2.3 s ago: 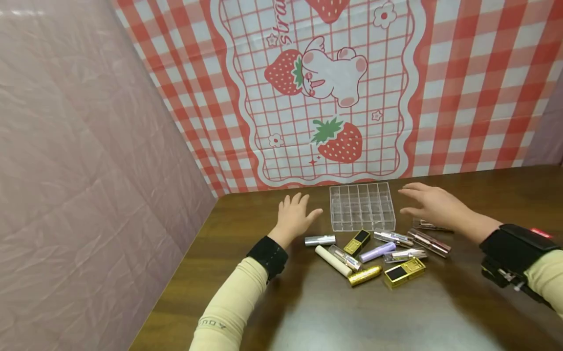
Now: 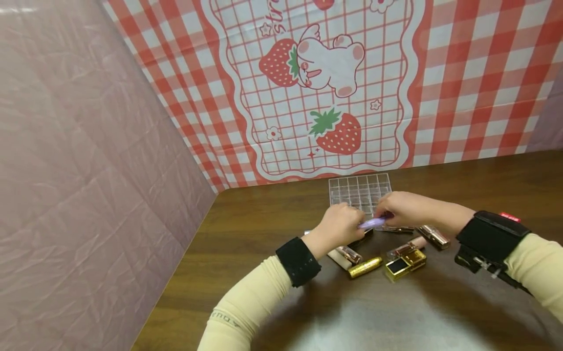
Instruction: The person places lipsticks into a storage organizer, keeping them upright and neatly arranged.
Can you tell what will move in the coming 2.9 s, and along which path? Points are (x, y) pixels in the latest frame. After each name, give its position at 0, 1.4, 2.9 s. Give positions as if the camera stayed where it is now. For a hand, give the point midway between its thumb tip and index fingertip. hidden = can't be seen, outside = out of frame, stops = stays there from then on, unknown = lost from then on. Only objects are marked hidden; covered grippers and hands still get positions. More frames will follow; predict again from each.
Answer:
purple lipstick: (372, 223) (333, 159) (334, 177)
left hand: (363, 227) (333, 151) (339, 165)
right hand: (385, 224) (341, 168) (372, 167)

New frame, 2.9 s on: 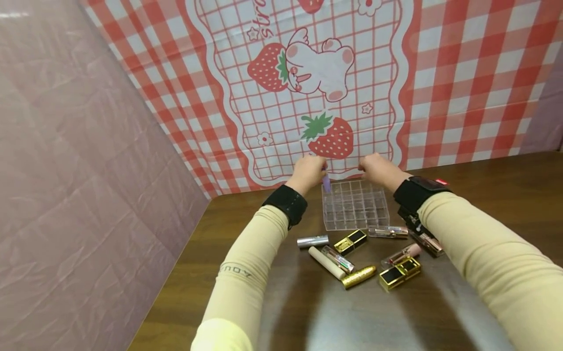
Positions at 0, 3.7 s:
left hand: (331, 170) (308, 205)
right hand: (364, 172) (419, 185)

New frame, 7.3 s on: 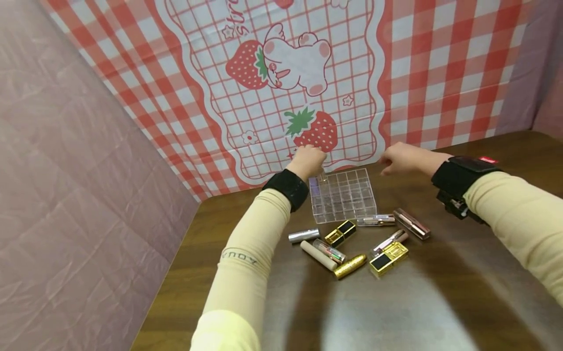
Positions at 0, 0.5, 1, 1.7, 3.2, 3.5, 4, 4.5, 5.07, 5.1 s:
clear-cased rose gold lipstick: (412, 223) (412, 223) (412, 223) (408, 221) (409, 219) (400, 201) (370, 169) (340, 167) (332, 177) (332, 177)
left hand: (327, 166) (312, 164) (288, 190) (279, 216) (284, 216) (289, 209) (306, 185) (323, 173) (329, 181) (329, 181)
right hand: (386, 171) (409, 183) (426, 224) (426, 235) (428, 230) (424, 209) (394, 173) (362, 168) (345, 175) (345, 175)

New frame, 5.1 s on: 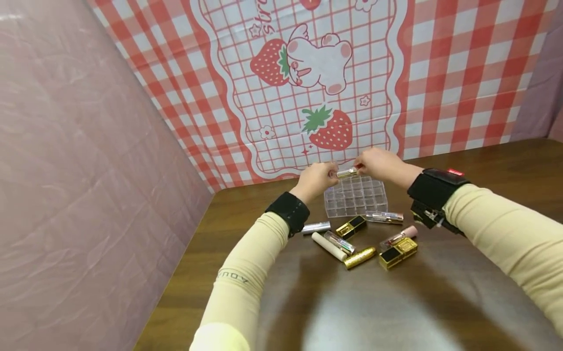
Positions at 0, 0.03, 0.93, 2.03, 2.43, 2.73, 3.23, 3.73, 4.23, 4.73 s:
clear-cased rose gold lipstick: (347, 174) (346, 173) (352, 163) (343, 164) (341, 166) (340, 168) (346, 167) (347, 171) stops
left hand: (343, 177) (343, 177) (343, 170) (338, 159) (338, 162) (341, 160) (349, 160) (350, 163) (351, 166) (313, 148)
right hand: (359, 171) (359, 172) (374, 164) (384, 177) (379, 182) (375, 181) (380, 179) (379, 179) (381, 180) (396, 172)

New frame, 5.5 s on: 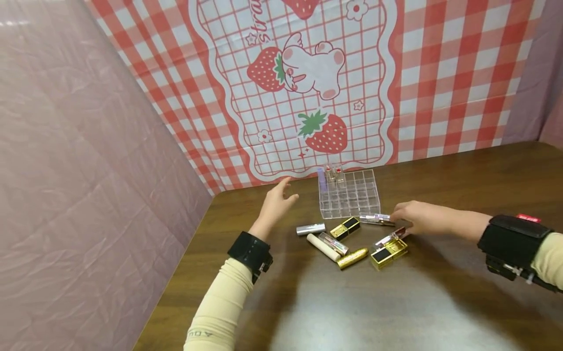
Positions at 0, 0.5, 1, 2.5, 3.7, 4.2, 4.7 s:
pink and silver lipstick: (391, 237) (388, 240) (385, 213) (344, 173) (349, 168) (351, 174) (351, 174)
left hand: (300, 185) (303, 193) (312, 192) (340, 175) (354, 159) stops
right hand: (400, 227) (407, 236) (400, 214) (365, 174) (383, 166) (386, 170) (386, 172)

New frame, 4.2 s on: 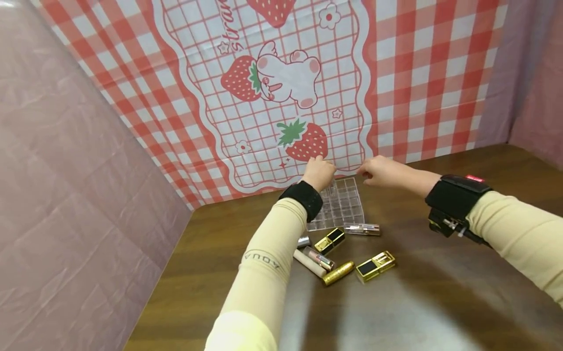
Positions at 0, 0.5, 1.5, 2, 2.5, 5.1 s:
clear-cased silver lipstick: (362, 229) (362, 229) (361, 230) (359, 231) (360, 228) (340, 179)
left hand: (337, 174) (337, 171) (292, 202) (294, 203) (295, 201) (347, 166)
right hand: (366, 178) (366, 180) (381, 223) (378, 231) (377, 228) (382, 201)

